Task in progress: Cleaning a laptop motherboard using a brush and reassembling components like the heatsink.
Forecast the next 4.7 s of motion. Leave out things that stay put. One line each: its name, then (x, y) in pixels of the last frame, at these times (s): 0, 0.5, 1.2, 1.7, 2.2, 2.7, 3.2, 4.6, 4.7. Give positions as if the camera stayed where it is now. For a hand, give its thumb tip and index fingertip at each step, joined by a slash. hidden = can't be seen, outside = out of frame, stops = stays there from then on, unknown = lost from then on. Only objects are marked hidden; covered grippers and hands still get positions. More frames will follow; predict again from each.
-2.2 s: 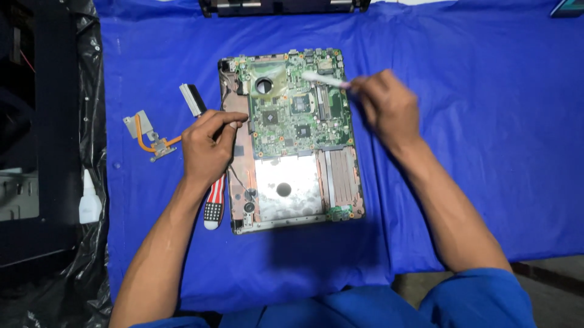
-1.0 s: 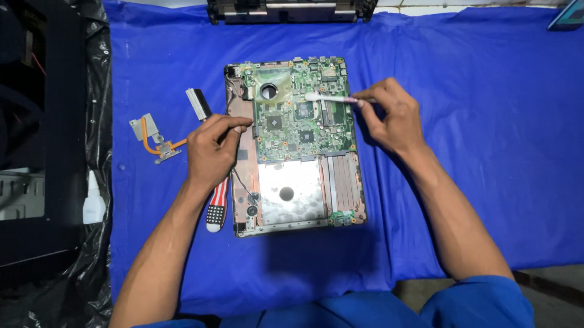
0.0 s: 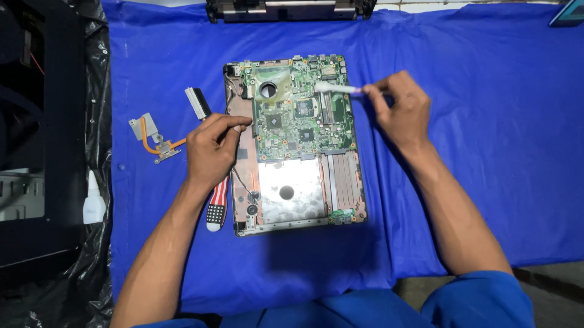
white and pink toothbrush: (361, 90) (350, 108) (358, 96) (349, 110) (345, 122) (358, 120) (344, 137) (379, 120) (365, 131)
right hand: (367, 87)/(376, 91) (356, 105)/(366, 106) (364, 91)/(375, 96) (354, 104)/(366, 107) (348, 113)/(360, 118) (369, 100)/(382, 107) (351, 116)/(366, 125) (391, 95)/(404, 105) (376, 108)/(389, 117)

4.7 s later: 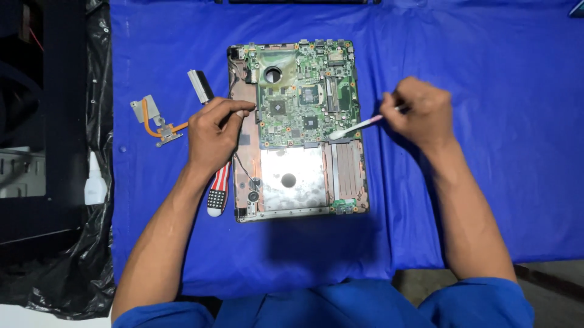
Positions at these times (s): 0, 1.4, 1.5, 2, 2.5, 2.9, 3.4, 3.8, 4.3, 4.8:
white and pink toothbrush: (373, 119) (274, 101) (268, 93) (285, 79) (293, 68) (280, 63) (282, 70) (274, 71) (271, 84) (266, 89)
left hand: (238, 112)/(253, 108) (268, 102)/(262, 109) (264, 92)/(254, 98) (283, 76)/(273, 82) (285, 67)/(286, 64) (276, 61)/(274, 61) (282, 72)/(278, 72) (277, 73)/(272, 72) (268, 84)/(264, 85) (262, 91)/(262, 91)
right hand: (385, 96)/(399, 106) (349, 104)/(366, 65) (342, 108)/(358, 65) (342, 105)/(366, 63) (344, 106)/(362, 66) (344, 107)/(359, 66) stops

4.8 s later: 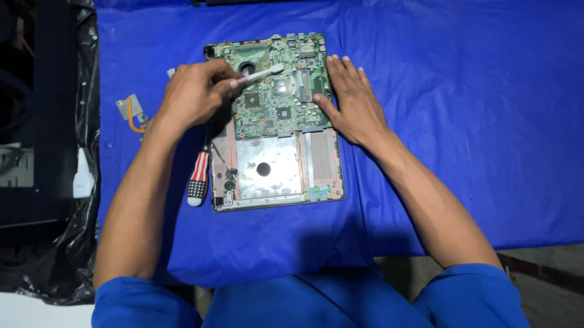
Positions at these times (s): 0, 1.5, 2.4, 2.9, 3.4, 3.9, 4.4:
white and pink toothbrush: (241, 81) (278, 49) (267, 68) (253, 77) (242, 88) (205, 102) (186, 113)
left hand: (237, 83)/(237, 83) (269, 50)/(275, 49) (261, 68)/(265, 70) (248, 79)/(252, 78) (236, 93)/(239, 91) (195, 104)/(200, 101) (176, 115)/(182, 112)

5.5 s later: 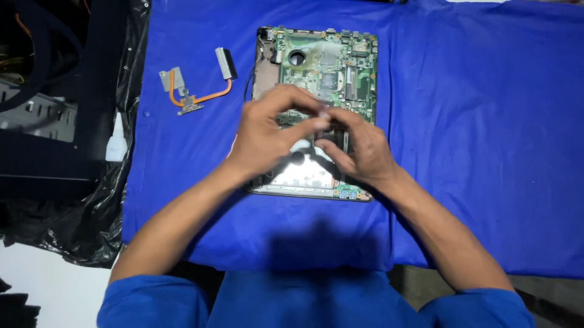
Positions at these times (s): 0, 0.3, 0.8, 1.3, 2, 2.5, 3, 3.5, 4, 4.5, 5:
white and pink toothbrush: (324, 109) (317, 106) (360, 123) (370, 122) (403, 116) (404, 112) (393, 111) (377, 112) (381, 103) (389, 103) (364, 113)
left hand: (326, 123)/(320, 109) (326, 122)/(316, 116) (273, 101)/(272, 93) stops
right hand: (315, 143)/(325, 111) (321, 136)/(325, 115) (381, 103)/(395, 125) (395, 102)/(401, 120) (421, 98)/(438, 114) (419, 92)/(430, 103) (417, 89)/(423, 100) (398, 95)/(407, 109) (398, 86)/(406, 99) (403, 82)/(415, 96) (376, 98)/(392, 110)

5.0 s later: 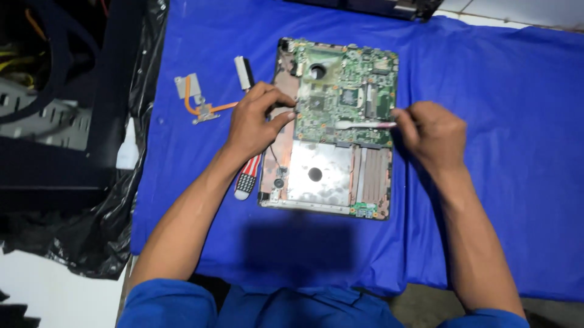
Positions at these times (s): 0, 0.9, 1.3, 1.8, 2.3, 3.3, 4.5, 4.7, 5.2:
white and pink toothbrush: (383, 125) (293, 140) (290, 151) (306, 153) (437, 93) (435, 98) stops
heatsink with copper pipe: (204, 110) (204, 110) (204, 110) (204, 110) (210, 95) (334, 99) (421, 128) (386, 123) (355, 90)
left hand: (293, 115)/(292, 104) (269, 107)/(261, 81) (270, 104)/(273, 89) (270, 106)/(272, 89) (221, 90)/(214, 82) (370, 105)/(350, 96) (339, 69)/(338, 71) (352, 78)/(355, 44) (320, 45)/(317, 30)
right hand: (395, 110)/(410, 123) (292, 159)/(294, 139) (284, 163)/(293, 151) (325, 184)/(309, 155) (449, 104)/(449, 91) (406, 136)/(416, 120) (434, 129)/(438, 116) (395, 118)/(397, 103) (361, 86)/(358, 73)

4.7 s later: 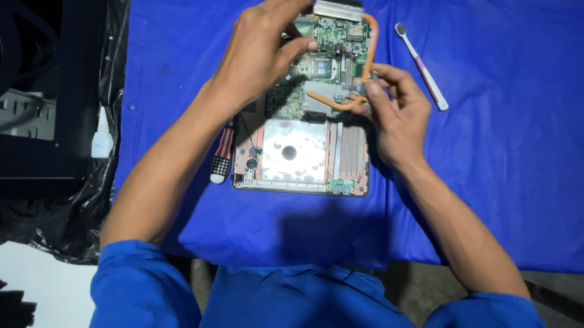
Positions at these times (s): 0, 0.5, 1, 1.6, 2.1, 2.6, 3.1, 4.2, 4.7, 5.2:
white and pink toothbrush: (422, 67) (422, 67) (422, 67) (422, 67) (422, 67) (433, 59) (443, 48) (439, 83) (439, 83) hidden
heatsink with copper pipe: (361, 91) (333, 57) (329, 57) (324, 63) (323, 46) (302, 89) stops
open laptop base with motherboard: (306, 102) (306, 102) (306, 102) (303, 103) (336, 98) (348, 121) (338, 126) (335, 109) (325, 109) (325, 109)
screwdriver with stars-and-stripes handle: (227, 131) (227, 131) (227, 131) (227, 131) (227, 131) (227, 131) (227, 131) (227, 131) (216, 145) (417, 37)
left hand: (320, 43)/(317, 2) (298, 15)/outside (292, 20)/outside (296, 23)/(290, 9) (272, 32)/(258, 18) (275, 112)/(245, 100) (242, 125)/(232, 120) (257, 138)/(248, 118) (225, 151)/(205, 110) (272, 97)/(253, 83)
right hand: (369, 85)/(372, 69) (337, 55)/(335, 41) (369, 63)/(373, 46) (338, 210)/(367, 148) (419, 151)/(439, 113) (447, 66)/(440, 52) (446, 56)/(456, 53) (418, 88)/(432, 77) (393, 112)/(399, 88) (397, 34)/(414, 10)

